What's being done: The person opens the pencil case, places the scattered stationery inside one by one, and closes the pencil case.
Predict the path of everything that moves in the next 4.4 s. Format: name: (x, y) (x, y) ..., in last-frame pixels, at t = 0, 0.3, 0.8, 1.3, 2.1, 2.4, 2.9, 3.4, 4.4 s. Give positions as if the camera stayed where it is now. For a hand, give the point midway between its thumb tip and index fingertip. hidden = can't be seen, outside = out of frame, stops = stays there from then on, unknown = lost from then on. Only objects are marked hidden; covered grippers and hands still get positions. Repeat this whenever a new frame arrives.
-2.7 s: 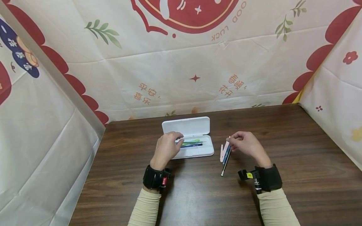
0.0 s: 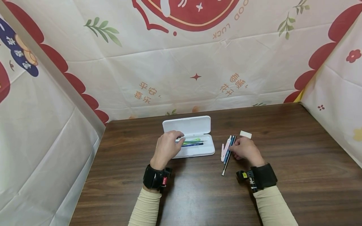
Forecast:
dark pencil with eraser tip: (230, 154) (230, 154) (231, 154) (233, 154) (239, 155) (239, 154) (238, 153) (237, 151) (237, 146)
right hand: (238, 151) (238, 151) (240, 151) (241, 151) (244, 151) (244, 149) (243, 149) (242, 147) (242, 140)

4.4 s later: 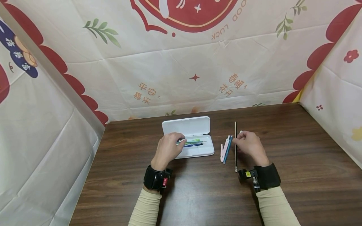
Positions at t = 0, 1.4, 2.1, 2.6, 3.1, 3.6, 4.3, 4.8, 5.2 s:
dark pencil with eraser tip: (236, 146) (235, 143) (232, 142) (231, 141) (227, 141) (224, 140) (221, 138) (220, 137) (215, 138)
left hand: (191, 140) (192, 140) (191, 140) (192, 139) (193, 140) (194, 140) (196, 140) (197, 141) (199, 142)
right hand: (242, 140) (240, 136) (239, 136) (238, 135) (234, 135) (232, 136) (229, 135) (228, 135) (222, 137)

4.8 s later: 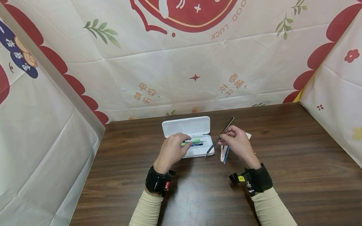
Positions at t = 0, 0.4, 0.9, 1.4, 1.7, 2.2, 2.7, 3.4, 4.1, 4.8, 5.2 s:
dark pencil with eraser tip: (220, 137) (215, 138) (212, 138) (209, 138) (208, 138) (207, 137) (206, 137) (205, 138) (200, 134) (196, 133) (191, 134)
left hand: (197, 141) (199, 142) (203, 143) (204, 145) (205, 144) (206, 145) (205, 144) (205, 142) (199, 138) (195, 138) (192, 138)
right hand: (228, 135) (222, 137) (219, 136) (216, 137) (214, 137) (213, 137) (211, 137) (211, 137) (211, 139) (215, 137) (217, 136)

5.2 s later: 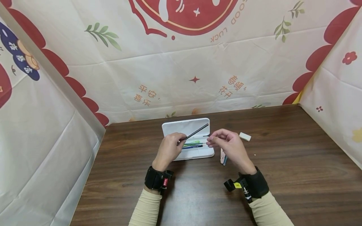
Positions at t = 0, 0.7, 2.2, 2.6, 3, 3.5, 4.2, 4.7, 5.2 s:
dark pencil with eraser tip: (191, 135) (190, 136) (192, 144) (192, 144) (192, 145) stops
left hand: (192, 140) (191, 140) (189, 146) (189, 147) (188, 148) (187, 148) (189, 146) stops
right hand: (216, 138) (217, 138) (218, 137) (218, 137) (218, 138) (217, 138) (217, 137) (218, 138) (225, 136)

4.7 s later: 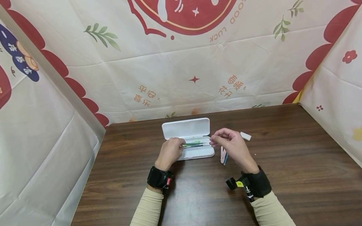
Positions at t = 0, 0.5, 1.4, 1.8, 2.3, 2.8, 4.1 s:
right hand: (218, 137) (224, 136) (228, 135) (229, 135) (232, 135) (233, 138) (237, 142)

